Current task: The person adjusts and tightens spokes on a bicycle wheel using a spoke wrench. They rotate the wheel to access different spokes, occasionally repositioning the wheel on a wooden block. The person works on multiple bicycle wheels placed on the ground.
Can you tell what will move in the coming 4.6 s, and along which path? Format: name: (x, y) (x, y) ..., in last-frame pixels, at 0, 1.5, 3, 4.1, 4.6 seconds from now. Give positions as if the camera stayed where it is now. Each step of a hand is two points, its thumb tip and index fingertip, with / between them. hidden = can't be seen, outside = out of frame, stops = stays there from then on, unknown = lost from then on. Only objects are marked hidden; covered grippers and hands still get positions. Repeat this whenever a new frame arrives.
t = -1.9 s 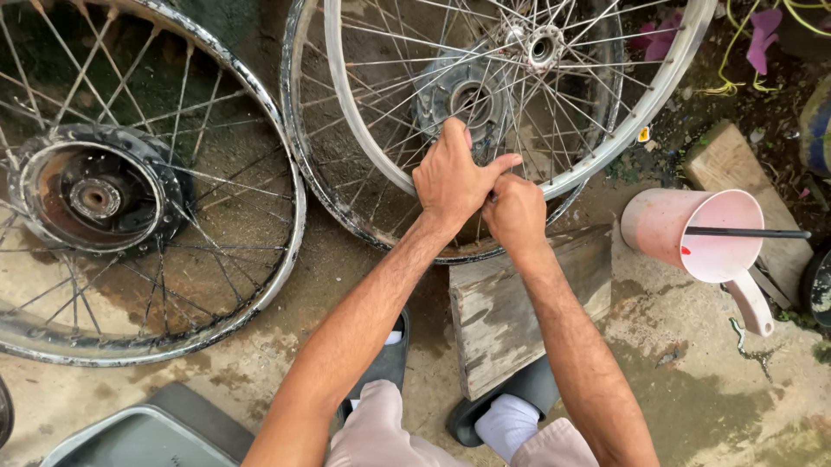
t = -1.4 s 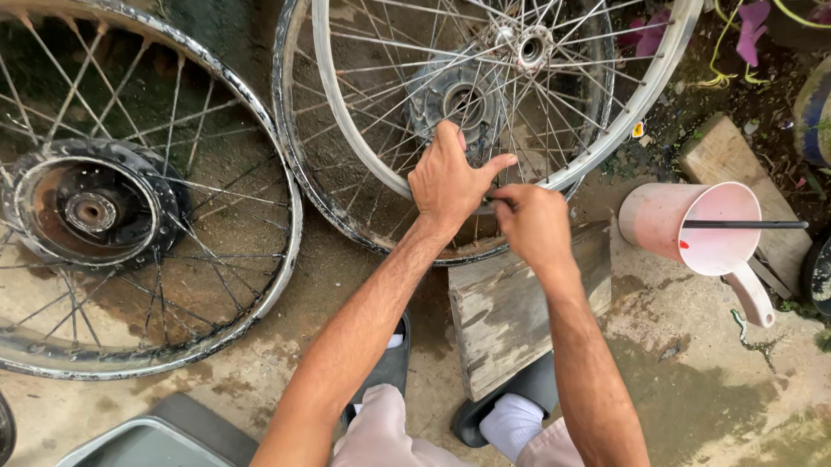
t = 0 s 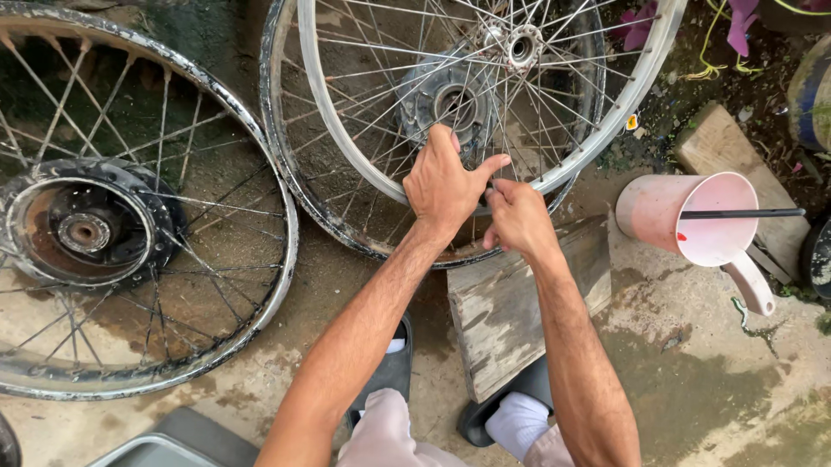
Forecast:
silver spoked bicycle wheel: (504, 43) (510, 45) (498, 28) (543, 37) (562, 55)
small dark abrasive pad: (490, 193) hidden (694, 203) (605, 181) (561, 199)
left hand: (510, 163)/(452, 144) (511, 165)/(454, 146) (501, 160)/(455, 110) (539, 200)/(505, 121) (518, 209)/(498, 125)
right hand: (489, 190)/(479, 202) (490, 193)/(492, 198) (706, 202)/(702, 192) (596, 185)/(596, 172) (549, 202)/(558, 193)

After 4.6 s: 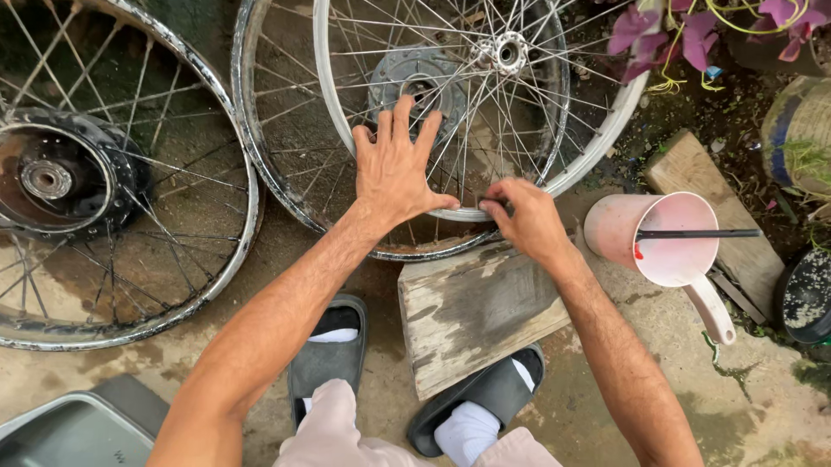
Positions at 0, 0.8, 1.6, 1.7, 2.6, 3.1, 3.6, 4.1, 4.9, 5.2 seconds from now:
silver spoked bicycle wheel: (493, 52) (507, 61) (506, 62) (507, 62) (504, 62) (507, 66) (508, 68) (507, 70) (500, 64) (500, 60)
small dark abrasive pad: (496, 201) (490, 208) (515, 211) (510, 210) (484, 210) (481, 212) (487, 209) (489, 214) (496, 202) (522, 183)
left hand: (452, 208)/(429, 119) (445, 201)/(429, 130) stops
right hand: (485, 204)/(493, 194) (478, 211)/(483, 203) (517, 207)/(512, 195) (511, 204)/(497, 199) (484, 212)/(486, 201) (486, 211)/(483, 203) (485, 213)/(482, 204) (493, 219)/(487, 209) (495, 207)/(490, 195) (514, 181)/(522, 174)

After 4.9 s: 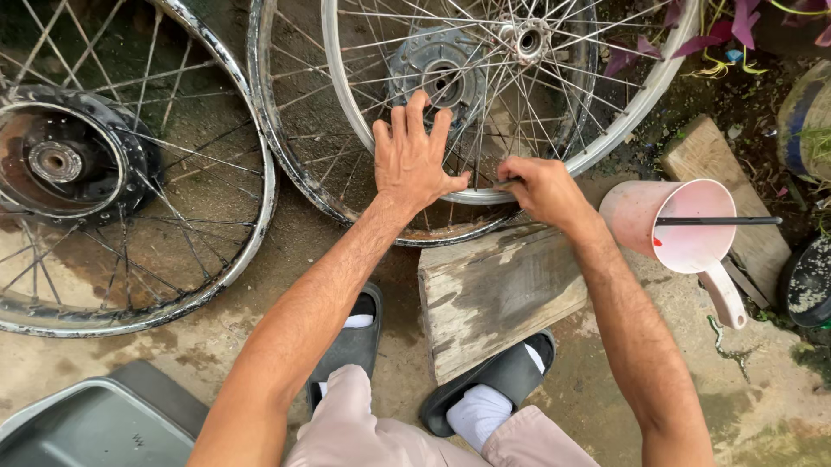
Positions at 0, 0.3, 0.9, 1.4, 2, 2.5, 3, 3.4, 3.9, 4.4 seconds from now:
silver spoked bicycle wheel: (517, 38) (517, 34) (520, 27) (524, 35) (519, 38) (524, 36) (519, 33) (514, 34) (501, 18) (461, 9)
small dark abrasive pad: (508, 182) (536, 162) (510, 173) (505, 178) (509, 180) (515, 186) (517, 172) (515, 173) (527, 153) (636, 152)
left hand: (461, 176)/(440, 113) (464, 175)/(442, 113) (466, 170)/(442, 110) (465, 169)/(444, 108) (464, 169)/(441, 108) (466, 170)/(443, 110) (465, 169)/(441, 113) (470, 169)/(441, 110) (421, 199)/(419, 115) (460, 204)/(438, 133)
right hand: (506, 187)/(502, 175) (527, 160)/(536, 153) (509, 177)/(504, 164) (504, 188)/(506, 172) (504, 184)/(510, 168) (522, 196)/(519, 179) (518, 178)/(524, 174) (515, 175)/(518, 170) (539, 160)/(539, 153) (629, 158)/(635, 148)

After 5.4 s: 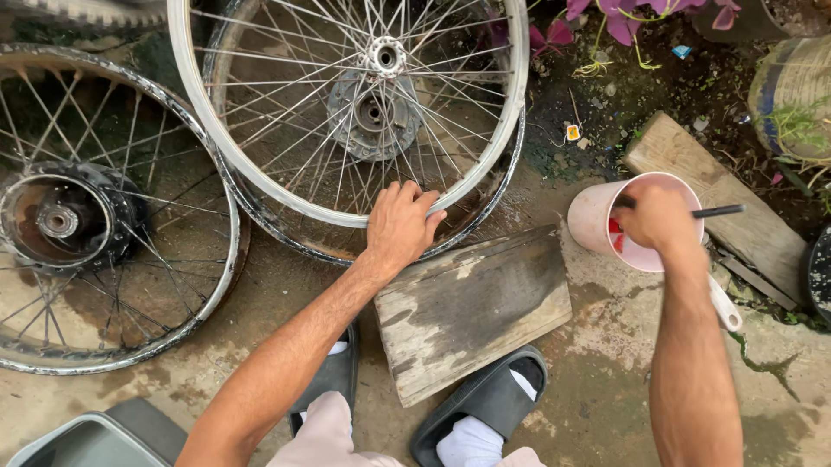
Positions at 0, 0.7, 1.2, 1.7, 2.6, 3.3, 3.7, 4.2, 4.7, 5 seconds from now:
silver spoked bicycle wheel: (366, 54) (380, 66) (388, 75) (402, 74) (399, 76) (397, 77) (396, 77) (384, 81) (394, 77) (394, 77)
small dark abrasive pad: (625, 202) (439, 190) (444, 201) (450, 203) (462, 192) hidden hidden hidden hidden hidden
left hand: (442, 216)/(435, 195) (446, 219)/(428, 203) (446, 222)/(430, 209) (449, 225)/(433, 214) (451, 224)/(436, 212) (445, 216)/(437, 208) (453, 222)/(438, 208) (435, 201)/(435, 179) (443, 202)/(437, 182) (439, 196)/(436, 184)
right hand: (626, 214)/(627, 204) (452, 193)/(448, 187) (451, 197)/(439, 190) (456, 211)/(450, 196) (475, 208)/(463, 187) (471, 216)/(459, 197) (478, 202)/(466, 190) (460, 217)/(447, 204) (474, 206)/(463, 199) (458, 219)/(446, 207)

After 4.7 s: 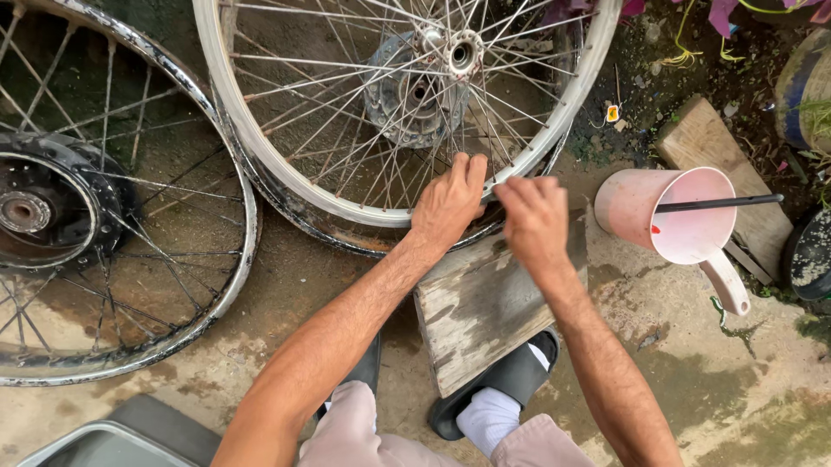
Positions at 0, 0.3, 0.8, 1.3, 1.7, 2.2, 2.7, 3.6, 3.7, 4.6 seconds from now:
silver spoked bicycle wheel: (434, 47) (435, 48) (417, 35) (426, 36) (417, 34) (420, 32) (422, 26) (422, 28) (419, 26) (427, 31)
small dark abrasive pad: hidden hidden (508, 172) (491, 171) (485, 166) (488, 173) (488, 169) (487, 164) (488, 165) (510, 175)
left hand: (473, 187)/(472, 167) (470, 181)/(471, 168) (477, 199)/(472, 158) (475, 193)/(466, 170) (479, 204)/(467, 173) stops
right hand: (508, 193)/(497, 185) (493, 207)/(482, 194) (507, 173)/(508, 166) (503, 173)/(494, 167) (490, 165)/(490, 162) (500, 176)/(492, 172) (503, 169)/(489, 166) (500, 173)/(487, 167) (501, 173)/(488, 163) (509, 178)/(502, 171)

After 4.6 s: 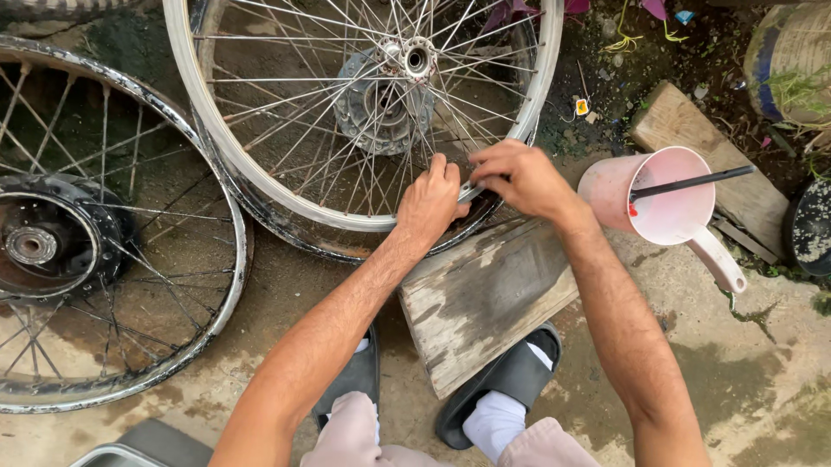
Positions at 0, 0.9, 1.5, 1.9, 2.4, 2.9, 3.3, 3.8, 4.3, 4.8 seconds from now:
silver spoked bicycle wheel: (390, 54) outside outside outside outside hidden hidden hidden hidden hidden
small dark abrasive pad: (483, 179) (636, 150) (639, 157) (640, 160) (679, 123) outside hidden hidden hidden hidden
left hand: (464, 208)/(449, 177) (449, 141)/(417, 95) (426, 122)/(397, 98) (429, 131)/(414, 123) (587, 1)/outside unknown
right hand: (483, 182)/(475, 176) (628, 154)/(627, 138) (614, 153)/(616, 154) (645, 169)/(642, 164) (696, 114)/(726, 85) unknown

